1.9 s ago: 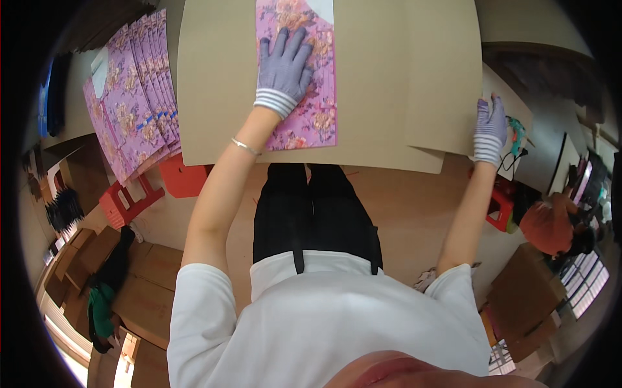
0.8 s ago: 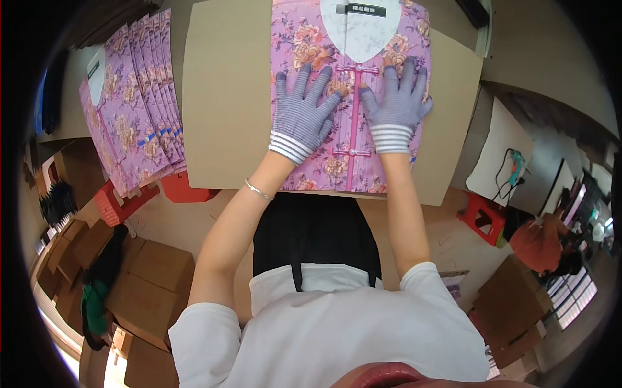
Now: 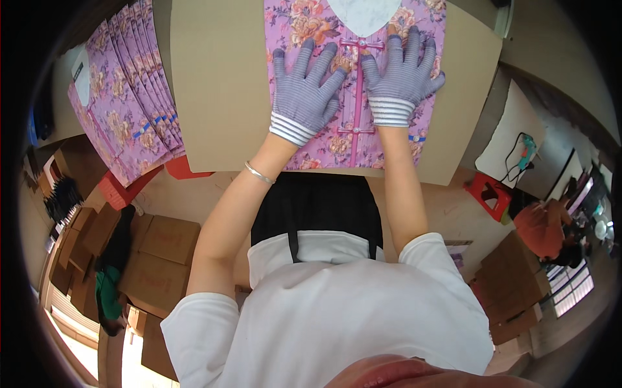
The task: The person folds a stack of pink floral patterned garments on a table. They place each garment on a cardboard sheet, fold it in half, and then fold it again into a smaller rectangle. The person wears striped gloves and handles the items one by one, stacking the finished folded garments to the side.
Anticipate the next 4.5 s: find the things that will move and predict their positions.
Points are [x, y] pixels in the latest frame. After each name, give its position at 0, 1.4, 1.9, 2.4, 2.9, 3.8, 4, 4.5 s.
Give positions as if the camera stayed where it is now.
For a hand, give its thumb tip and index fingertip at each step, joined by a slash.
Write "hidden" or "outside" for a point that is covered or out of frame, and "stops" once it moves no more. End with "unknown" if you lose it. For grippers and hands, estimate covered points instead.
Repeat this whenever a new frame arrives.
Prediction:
pink floral paper garment with brown backing: [357, 66] [366, 69] [384, 69] [394, 44] [411, 120] [390, 139] [332, 121] [112, 124]
left hand: [331, 96]/[341, 71] [335, 92]/[351, 59] [339, 95]/[354, 69] [333, 100]/[352, 74] [335, 85]/[358, 64] [310, 118]/[316, 87] [255, 142]/[239, 124] [102, 164]/[93, 161]
right hand: [363, 57]/[391, 36] [364, 53]/[389, 32] [362, 60]/[385, 36] outside [371, 176]/[370, 157] [484, 17]/[471, 10] [423, 127]/[415, 123] [295, 141]/[287, 117]

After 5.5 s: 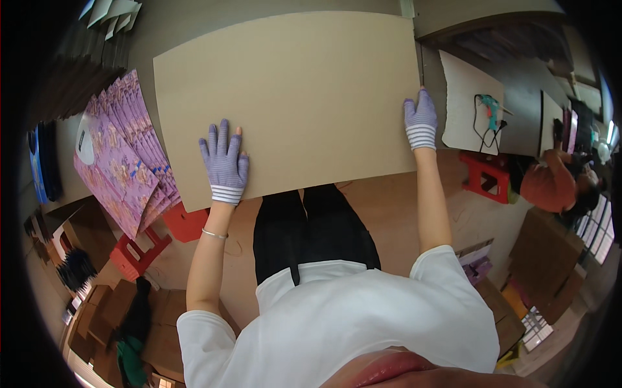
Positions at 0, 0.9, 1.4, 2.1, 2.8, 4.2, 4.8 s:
pink floral paper garment with brown backing: [290, 102] [293, 99] [298, 99] [292, 98] [296, 97] [301, 90] [280, 105]
right hand: [406, 100]/[423, 87] [401, 115]/[405, 89] [414, 109]/[423, 82] [414, 95]/[424, 79] [438, 125]/[443, 109] [333, 87]/[342, 61] [438, 104]/[444, 85]

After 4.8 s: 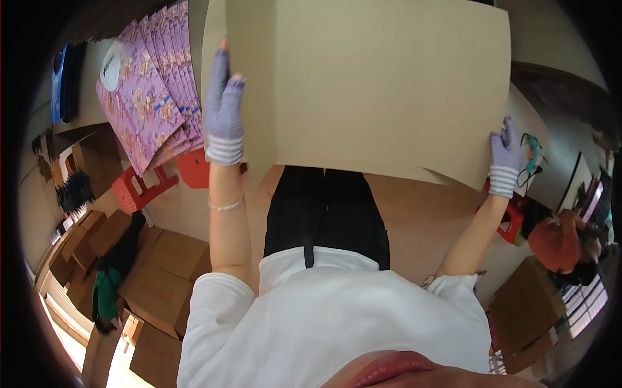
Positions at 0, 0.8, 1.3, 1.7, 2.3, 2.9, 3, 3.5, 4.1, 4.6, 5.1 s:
pink floral paper garment with brown backing: [345, 78] [354, 94] [355, 92] [356, 91] [356, 72] [354, 65] [356, 67] [353, 65] [352, 76] [358, 76] [357, 73]
left hand: [243, 74]/[227, 42] [351, 83]/[344, 50] [346, 120]/[342, 91] [347, 120]/[342, 93] [340, 138]/[353, 108] outside outside [335, 155]/[346, 119] [330, 91]/[331, 66] [332, 91]/[332, 67] [335, 98]/[346, 76]
right hand: [492, 131]/[503, 115] [349, 124]/[356, 112] [348, 121]/[355, 112] [349, 121]/[357, 112] [350, 142]/[361, 115] [350, 155]/[362, 127] [351, 154]/[364, 127] [408, 123]/[422, 105] [519, 105]/[510, 86] [370, 78]/[394, 51] [366, 63]/[388, 41]

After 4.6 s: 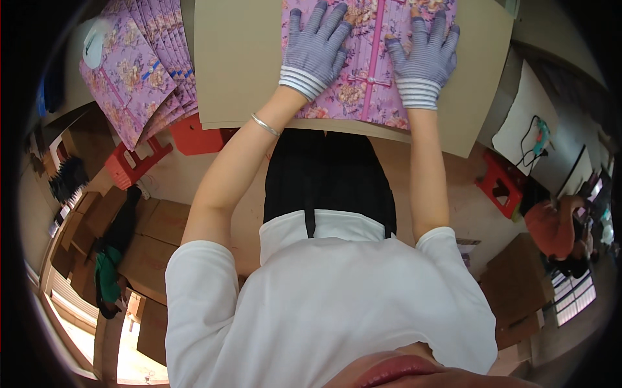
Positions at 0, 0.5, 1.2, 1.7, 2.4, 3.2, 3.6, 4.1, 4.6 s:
pink floral paper garment with brown backing: [374, 37] [373, 29] [371, 23] [371, 23] [384, 17] [389, 15] [383, 33] [373, 66] [374, 62]
left hand: [345, 50]/[346, 25] [346, 57]/[360, 35] [344, 62]/[356, 38] [343, 61]/[354, 37] [345, 66]/[359, 42] [340, 70]/[361, 47] [335, 60]/[361, 40] [327, 104]/[350, 84] [330, 109]/[353, 90]
right hand: [387, 40]/[415, 15] [383, 24]/[409, 4] [382, 6]/outside [380, 1]/outside [373, 1]/outside outside [375, 124]/[379, 94] [406, 119]/[396, 122] outside

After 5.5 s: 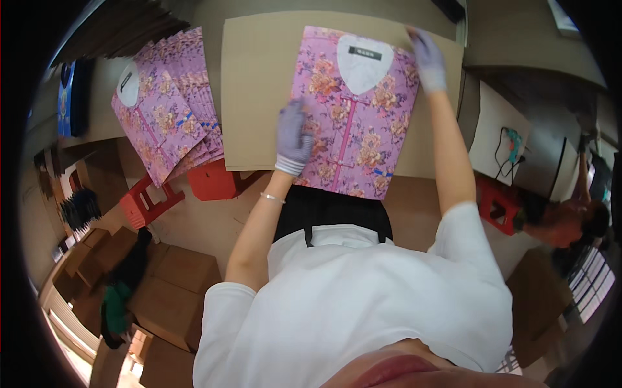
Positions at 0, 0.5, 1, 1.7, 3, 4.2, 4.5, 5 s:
pink floral paper garment with brown backing: [350, 114] [222, 110] [164, 112] [153, 117] stops
pink floral paper garment with brown backing: [258, 95] [258, 95] [349, 88] [364, 88] [354, 106] [351, 109] stops
left hand: [305, 133]/[305, 113] [190, 159]/[178, 151] [194, 124]/[184, 113] [215, 88]/[211, 84] [317, 106]/[306, 78] [346, 101]/[342, 74] [343, 121]/[341, 97] [343, 120]/[340, 96]
right hand: [408, 45]/[406, 38] [297, 126]/[292, 117] [451, 118]/[463, 116] [496, 154]/[500, 148] [407, 112]/[416, 92] [347, 131]/[353, 124] stops

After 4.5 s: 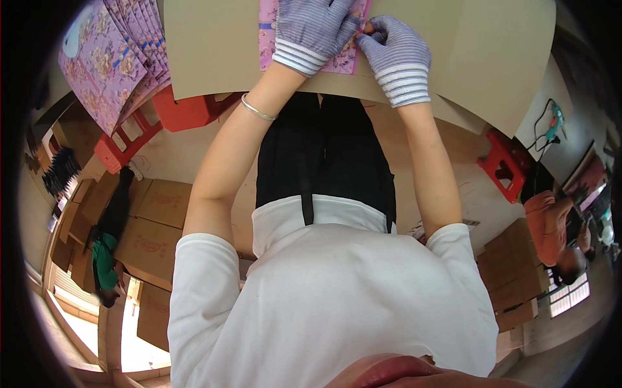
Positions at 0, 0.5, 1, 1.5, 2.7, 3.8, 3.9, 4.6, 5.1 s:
pink floral paper garment with brown backing: [367, 10] [366, 12] [365, 16] [365, 15] [364, 16] outside outside outside outside
left hand: [352, 22]/outside [353, 21]/outside [352, 18]/outside [353, 18]/outside [352, 19]/outside [330, 29]/outside outside [339, 93]/[361, 55] outside
right hand: [358, 38]/[369, 32] [358, 37]/[369, 30] [362, 37]/[372, 33] [364, 38]/[373, 33] [364, 38]/[374, 31] [354, 75]/[369, 44] [354, 78]/[370, 47] [360, 67]/[372, 42] [567, 89]/[552, 70]

